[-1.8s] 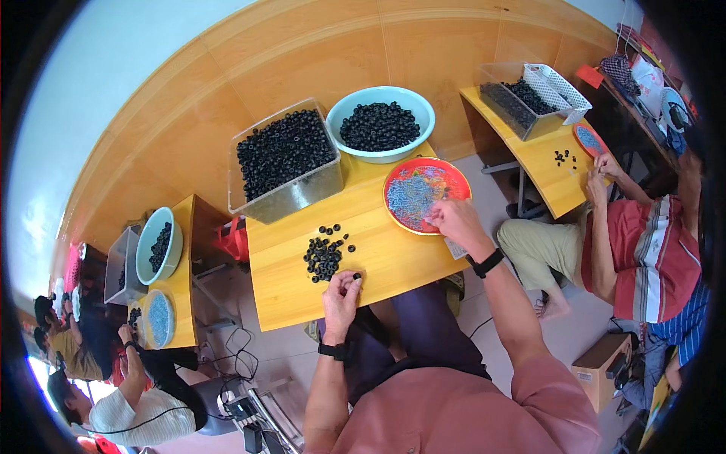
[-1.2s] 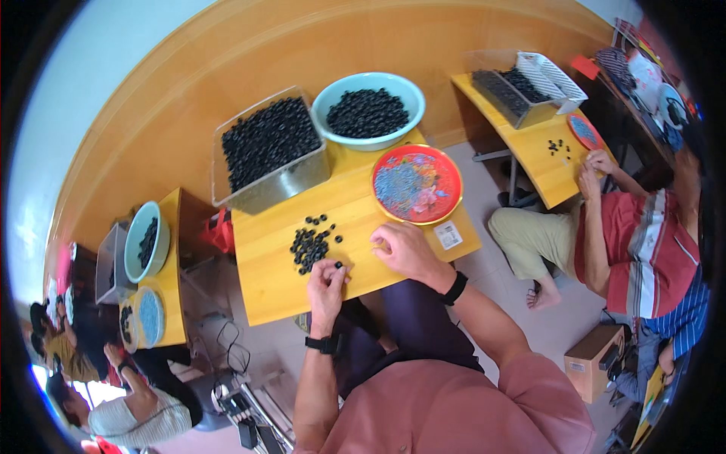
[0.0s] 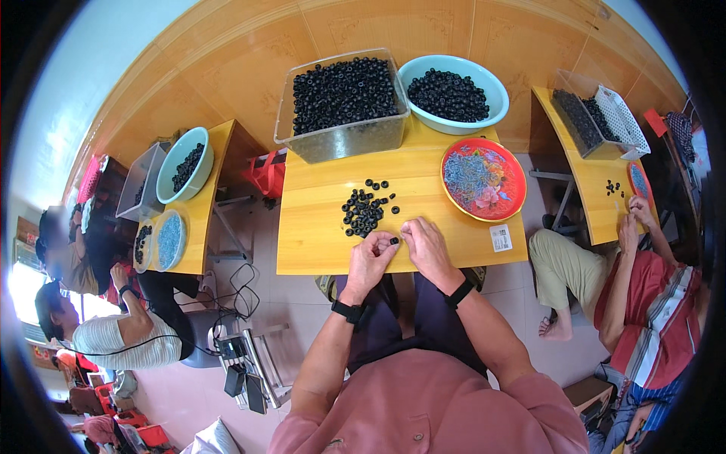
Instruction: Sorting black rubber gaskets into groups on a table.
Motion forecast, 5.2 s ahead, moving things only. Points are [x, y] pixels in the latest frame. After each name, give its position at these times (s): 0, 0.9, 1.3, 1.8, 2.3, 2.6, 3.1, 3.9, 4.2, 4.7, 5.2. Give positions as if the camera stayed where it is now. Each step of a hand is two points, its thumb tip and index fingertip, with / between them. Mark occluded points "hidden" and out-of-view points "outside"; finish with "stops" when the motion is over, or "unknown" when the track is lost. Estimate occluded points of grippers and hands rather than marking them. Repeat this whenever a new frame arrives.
black rubber ring: [394, 241] [395, 239] [395, 237] [396, 233] [399, 233] [407, 233] [407, 236] [403, 234] [407, 234] [411, 243] hidden
black rubber ring: [392, 196] [392, 196] [392, 196] [401, 193] [416, 220] [417, 230] [411, 235] hidden hidden hidden hidden
left hand: [396, 245]/[390, 240] [397, 244]/[391, 237] [397, 242]/[391, 236] [397, 238]/[393, 231] [401, 237]/[397, 232] [410, 238]/[404, 231] [408, 240]/[406, 231] [405, 235]/[405, 232] [409, 237]/[403, 230] [415, 247]/[410, 233] [415, 250]/[409, 237]
right hand: [405, 234]/[407, 229] [403, 239]/[403, 234] [401, 235]/[401, 231] [405, 193]/[405, 191] [420, 219]/[416, 216] [423, 230]/[421, 221] [418, 235]/[414, 230] [412, 233]/[406, 231] [416, 229]/[415, 226] [416, 236]/[418, 231] [413, 242]/[416, 240]

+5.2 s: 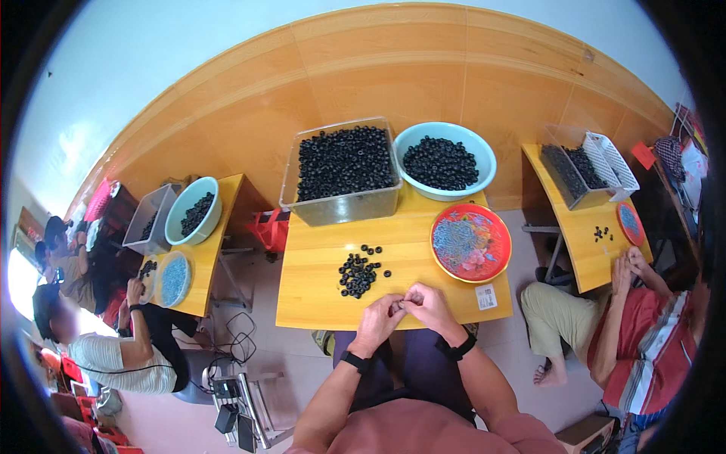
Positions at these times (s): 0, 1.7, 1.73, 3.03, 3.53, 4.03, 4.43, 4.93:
black rubber ring: [387, 274] [389, 271] [390, 272] hidden [386, 292] [389, 296] [395, 300] [389, 296]
left hand: [405, 309]/[400, 298] [386, 291]/[380, 292] [387, 291]/[381, 289] [388, 290]/[383, 289] [391, 296]/[384, 294] [393, 300]/[386, 296] [399, 304]/[393, 299] [395, 300]/[389, 294]
right hand: [403, 302]/[406, 300] [390, 273]/[393, 265] [391, 276]/[394, 268] [387, 291]/[388, 284] [461, 257]/[458, 252] [478, 247]/[479, 244] [474, 269]/[472, 265] [453, 271]/[451, 266]

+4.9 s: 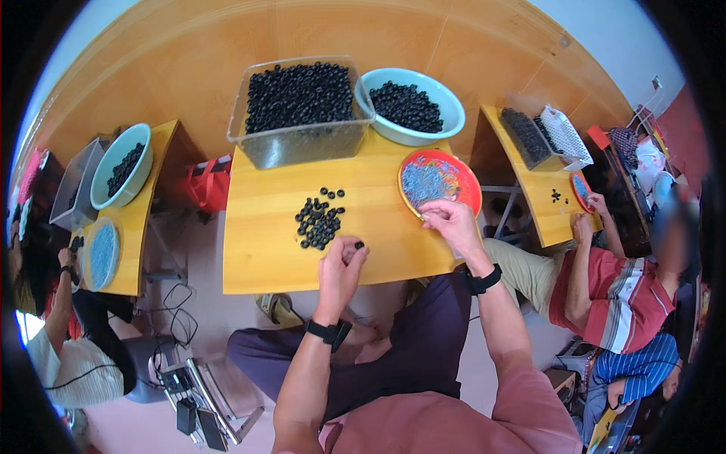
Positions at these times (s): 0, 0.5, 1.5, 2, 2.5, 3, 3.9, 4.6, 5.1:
black rubber ring: hidden hidden hidden hidden hidden [356, 224] [373, 215] [365, 229] [365, 235]
small metal pin: [421, 218] [360, 250] [369, 242] [364, 240] hidden hidden hidden hidden hidden
left hand: [364, 251]/[356, 244] [354, 244]/[348, 237] [363, 250]/[356, 244] [362, 246]/[356, 239] [360, 242]/[354, 236] [359, 242]/[352, 236] [352, 240]/[345, 234] [359, 244]/[352, 237] [360, 245]/[354, 238]
right hand: [426, 218]/[423, 213] [365, 249]/[368, 245] [372, 235]/[371, 233] [367, 241]/[367, 237] [362, 218]/[359, 215] [365, 220]/[361, 219] [386, 208]/[381, 203] [373, 232]/[368, 226] [372, 237]/[368, 230]

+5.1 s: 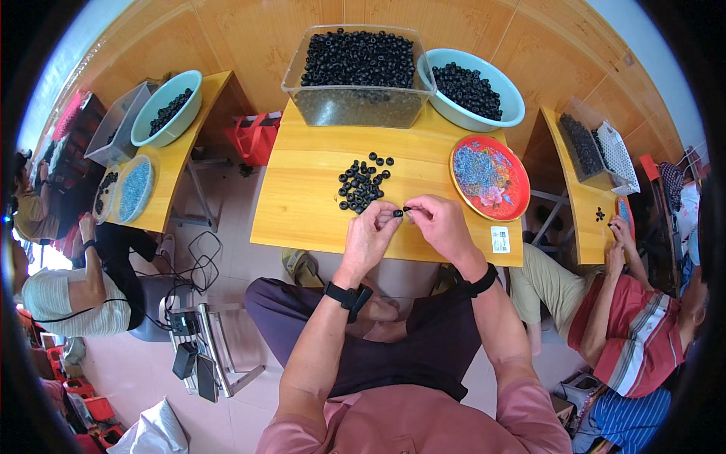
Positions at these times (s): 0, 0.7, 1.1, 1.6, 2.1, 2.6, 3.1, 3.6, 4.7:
right hand: [413, 212]/[410, 205] [414, 210]/[410, 201] [409, 211]/[406, 207] [408, 212]/[403, 208] [406, 208]/[405, 199] [396, 219]/[399, 215] [395, 224]/[398, 220] [449, 178]/[445, 173] [404, 206]/[400, 198]

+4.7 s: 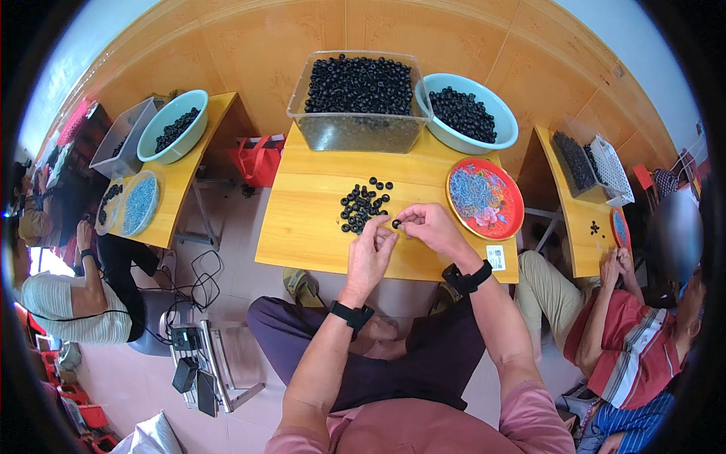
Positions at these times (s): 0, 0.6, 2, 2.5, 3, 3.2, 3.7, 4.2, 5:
black rubber ring: [396, 224] [394, 237] [395, 235] [393, 235] [394, 236] [395, 235] [396, 233] [402, 243] [401, 239]
left hand: [394, 235]/[388, 221] [394, 243]/[391, 235] [396, 240]/[391, 232] [396, 240]/[390, 232] [396, 241]/[390, 233] [396, 241]/[391, 232] [397, 238]/[392, 230] [404, 248]/[398, 239] [403, 244]/[396, 239]
right hand: [404, 228]/[400, 221] [407, 236]/[404, 234] [416, 237]/[417, 230] [407, 232]/[412, 228] [409, 233]/[409, 231] [404, 234]/[405, 230] [401, 230]/[404, 227] [387, 213]/[384, 208] [400, 217]/[398, 214]

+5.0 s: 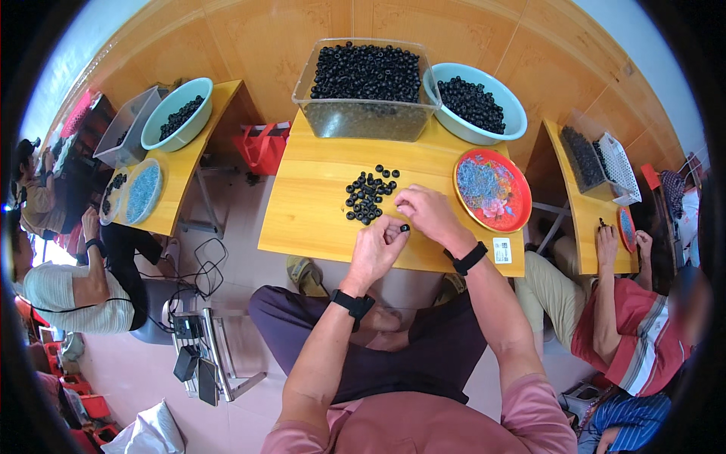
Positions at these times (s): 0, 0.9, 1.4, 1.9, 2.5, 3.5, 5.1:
black rubber ring: [397, 205] [413, 226] [410, 226] [410, 227] hidden hidden hidden
right hand: [404, 206]/[402, 202] [418, 228]/[416, 219] [418, 228]/[413, 221] [417, 225]/[412, 222] [413, 229]/[404, 224] [410, 231]/[411, 228] [472, 288]/[480, 283]

